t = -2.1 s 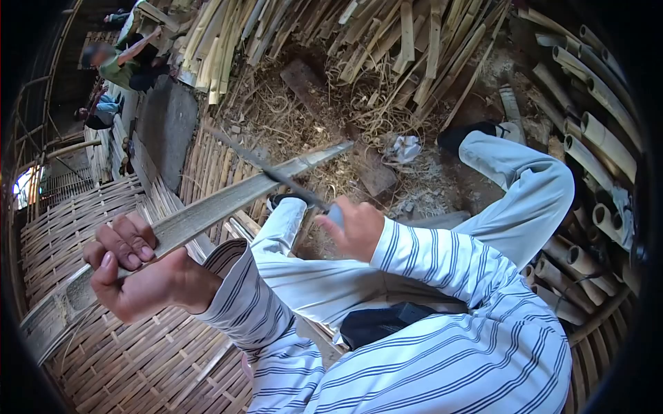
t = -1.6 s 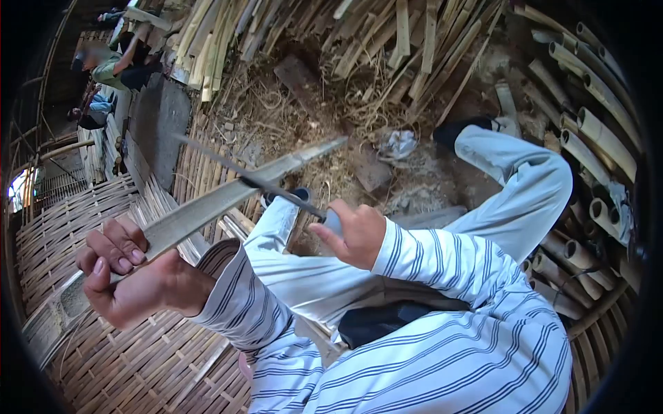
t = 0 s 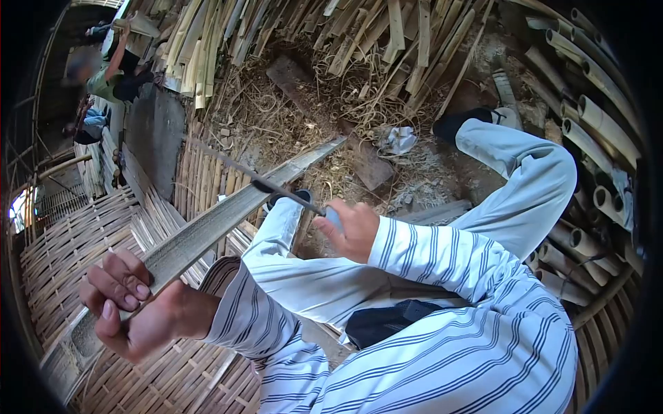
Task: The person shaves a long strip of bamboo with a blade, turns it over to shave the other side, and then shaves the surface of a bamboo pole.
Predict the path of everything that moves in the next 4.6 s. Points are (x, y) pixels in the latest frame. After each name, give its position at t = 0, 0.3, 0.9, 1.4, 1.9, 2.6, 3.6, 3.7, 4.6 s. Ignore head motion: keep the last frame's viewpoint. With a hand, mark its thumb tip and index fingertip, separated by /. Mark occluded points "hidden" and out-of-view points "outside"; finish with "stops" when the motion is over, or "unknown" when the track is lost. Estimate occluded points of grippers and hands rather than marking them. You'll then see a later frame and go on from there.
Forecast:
long flat bamboo strip: (210, 225) (227, 221) (230, 217) (213, 220) (206, 222) (209, 221) (219, 213) (216, 212) (212, 214)
knife with pale blue handle: (275, 187) (342, 163) (341, 166) (313, 183) (287, 190) (330, 175) (349, 160) (352, 159) (361, 157)
left hand: (108, 308)/(115, 312) (122, 324)/(127, 324) (122, 318)/(125, 319) (107, 290)/(115, 298) (102, 276)/(114, 292) (103, 279)/(113, 291) (108, 278)/(117, 295) stops
right hand: (320, 219)/(336, 214) (352, 177)/(368, 189) (352, 184)/(368, 187) (335, 206)/(351, 204) (321, 219)/(336, 211) (345, 188)/(359, 191) (358, 178)/(373, 178) (360, 176)/(374, 173) (372, 176)/(387, 172)

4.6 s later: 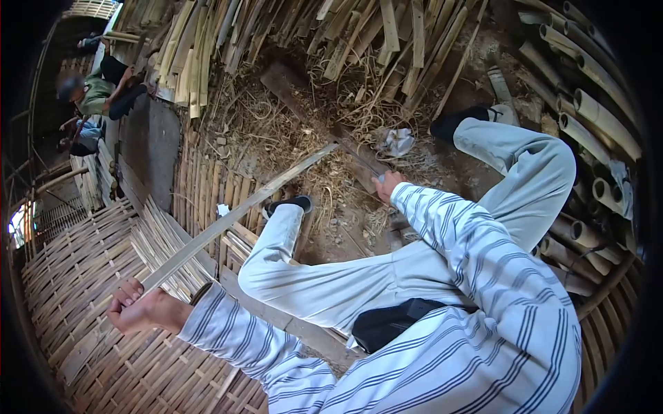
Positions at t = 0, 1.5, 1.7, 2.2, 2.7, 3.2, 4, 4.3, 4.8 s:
long flat bamboo strip: (215, 229) (229, 230) (226, 234) (221, 230) (219, 231) (218, 232) (205, 257) (208, 249) (212, 240)
knife with pale blue handle: (360, 161) (372, 164) (365, 162) (362, 159) (366, 161) (353, 175) (359, 161) (331, 170) (374, 163)
left hand: (115, 297)/(123, 310) (127, 328)/(130, 332) (129, 334)/(133, 337) (122, 320)/(127, 323) (124, 319)/(128, 322) (125, 301)/(132, 316) (132, 314)/(141, 327) (130, 305)/(136, 315) (132, 305)/(139, 314)
right hand: (372, 180)/(387, 175) (388, 183)/(400, 180) (381, 180)/(394, 177) (376, 174)/(389, 170) (382, 177)/(395, 178) (373, 187)/(383, 183) (372, 176)/(385, 176) (356, 190)/(368, 187) (389, 180)/(402, 182)

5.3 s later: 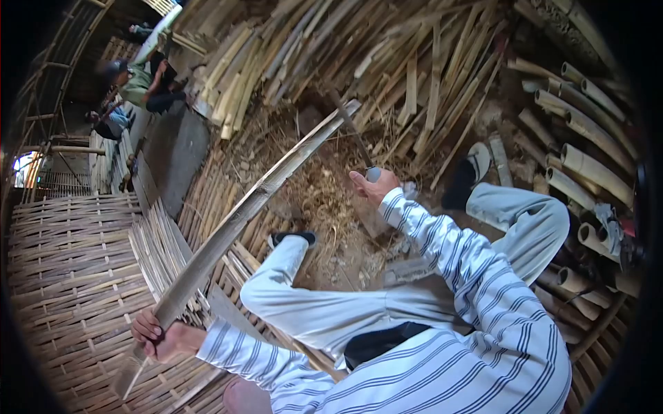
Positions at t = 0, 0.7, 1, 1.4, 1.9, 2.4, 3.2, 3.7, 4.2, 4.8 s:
long flat bamboo strip: (228, 230) (366, 85) (354, 33) (113, 175) (75, 192) (94, 120) (130, 187) (190, 155) (205, 112) (181, 81)
knife with pale blue handle: (355, 138) (508, 5) hidden (154, 9) (149, 50) hidden (139, 144) (405, 53) (286, 17) outside
left hand: (150, 344)/(148, 340) (262, 227)/(281, 205) (211, 294)/(221, 236) unknown
right hand: (352, 174)/(366, 184) (446, 11)/(459, 24) outside (213, 129)/(200, 93) (180, 118)/(214, 118) unknown

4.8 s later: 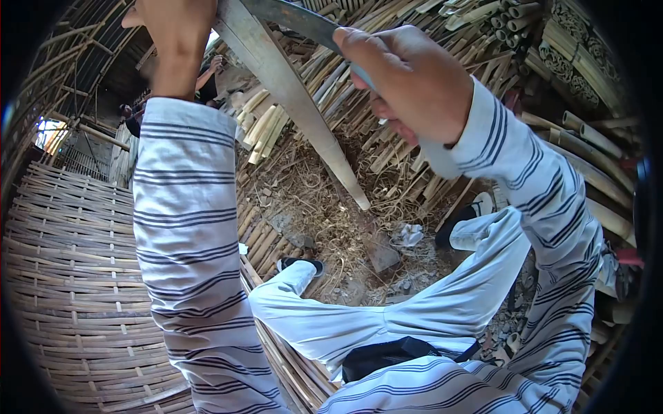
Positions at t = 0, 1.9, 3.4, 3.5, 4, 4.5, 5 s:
long flat bamboo strip: (290, 93) (290, 95) hidden (290, 118) (300, 108) (298, 113) (295, 115)
knife with pale blue handle: (334, 39) (340, 70) hidden (356, 167) (364, 147) (367, 180) (367, 170)
right hand: (344, 64)/(360, 78) (342, 68)/(369, 105) unknown

